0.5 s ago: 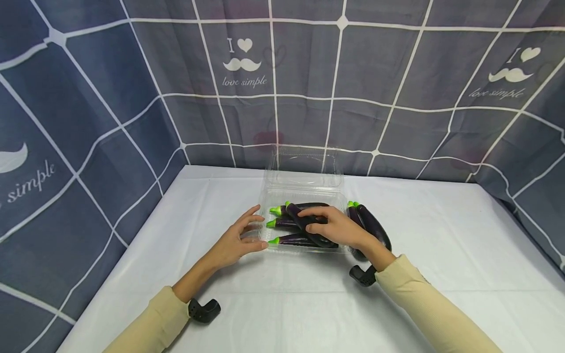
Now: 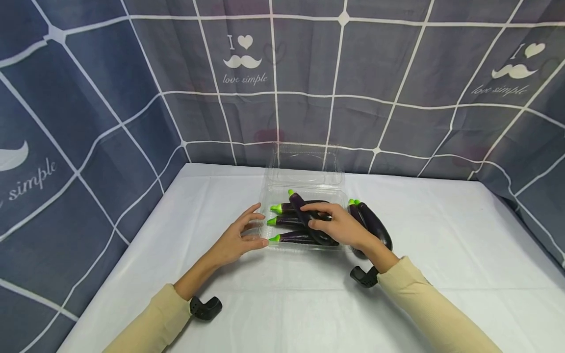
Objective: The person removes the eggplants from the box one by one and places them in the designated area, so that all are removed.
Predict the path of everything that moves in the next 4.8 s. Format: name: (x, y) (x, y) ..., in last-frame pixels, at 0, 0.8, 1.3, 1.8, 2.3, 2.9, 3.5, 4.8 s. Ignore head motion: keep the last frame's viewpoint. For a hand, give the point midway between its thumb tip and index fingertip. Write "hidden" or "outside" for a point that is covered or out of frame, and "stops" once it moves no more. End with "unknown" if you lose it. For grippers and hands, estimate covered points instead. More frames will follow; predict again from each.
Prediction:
dark purple eggplant with green stem: (308, 217) (315, 212) (319, 211) (321, 211) (334, 213) (355, 212) (373, 215) (397, 223)
right hand: (302, 218) (308, 214) (312, 211) (313, 211) (328, 213) (351, 211) (369, 213) (395, 221)

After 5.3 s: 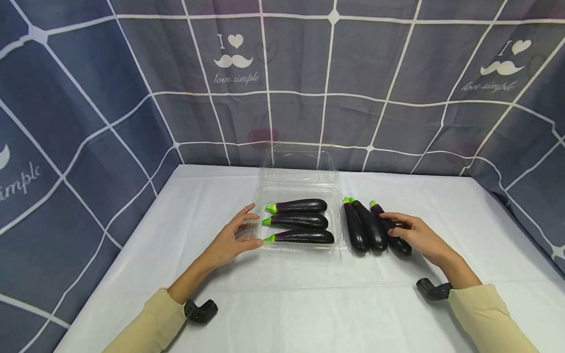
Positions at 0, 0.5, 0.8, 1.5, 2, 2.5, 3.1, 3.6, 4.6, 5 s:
right hand: (386, 225) (389, 225) (392, 228) (386, 222) (387, 223) (394, 221) (388, 215) (371, 219) (312, 218) (304, 228)

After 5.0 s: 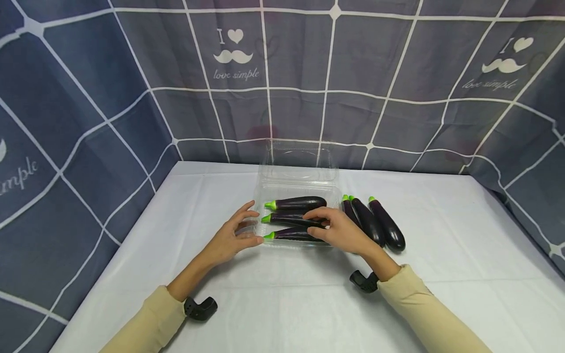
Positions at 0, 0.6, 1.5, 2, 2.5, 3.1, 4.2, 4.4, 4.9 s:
dark purple eggplant with green stem: (300, 234) (300, 235) (298, 232) (302, 220) (307, 213) (315, 206) (316, 211) stops
right hand: (303, 226) (298, 233) (297, 231) (302, 220) (307, 214) (313, 205) (313, 208) (314, 208) (320, 207)

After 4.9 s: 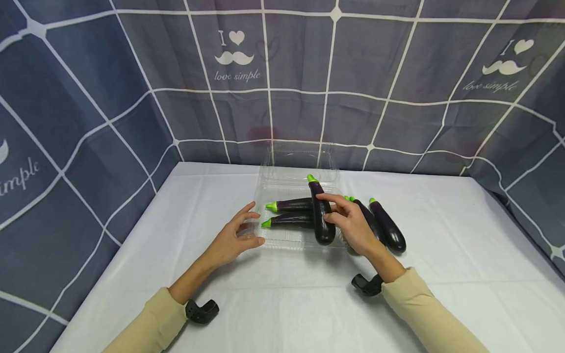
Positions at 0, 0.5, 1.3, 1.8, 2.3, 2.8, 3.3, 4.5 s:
dark purple eggplant with green stem: (320, 210) (348, 215) (398, 220) (410, 222) (414, 221) (407, 222) stops
right hand: (321, 208) (346, 213) (394, 215) (406, 218) (411, 217) (405, 219) stops

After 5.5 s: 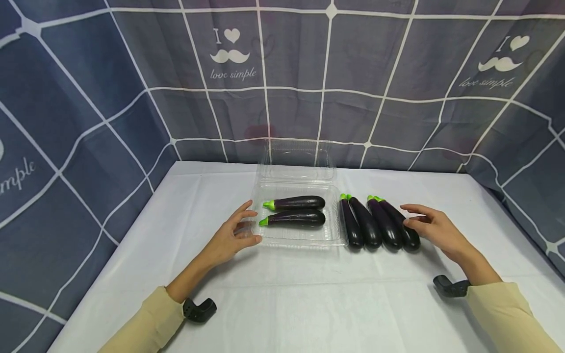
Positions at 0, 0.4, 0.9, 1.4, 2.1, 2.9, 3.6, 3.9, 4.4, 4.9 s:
right hand: (405, 214) (408, 206) (378, 199) (349, 203) (304, 211) (293, 220) (293, 227) (293, 227) (293, 228) (296, 222)

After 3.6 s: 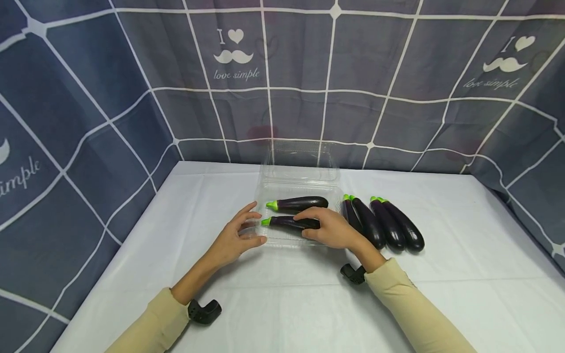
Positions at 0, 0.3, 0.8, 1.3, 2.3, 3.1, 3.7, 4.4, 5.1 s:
dark purple eggplant with green stem: (296, 224) (296, 225) (295, 224) (301, 217) (310, 207) (313, 206) (314, 201) (347, 212) (368, 220)
right hand: (296, 228) (296, 227) (296, 229) (299, 223) (303, 211) (306, 210) (308, 204) (343, 217) (367, 224)

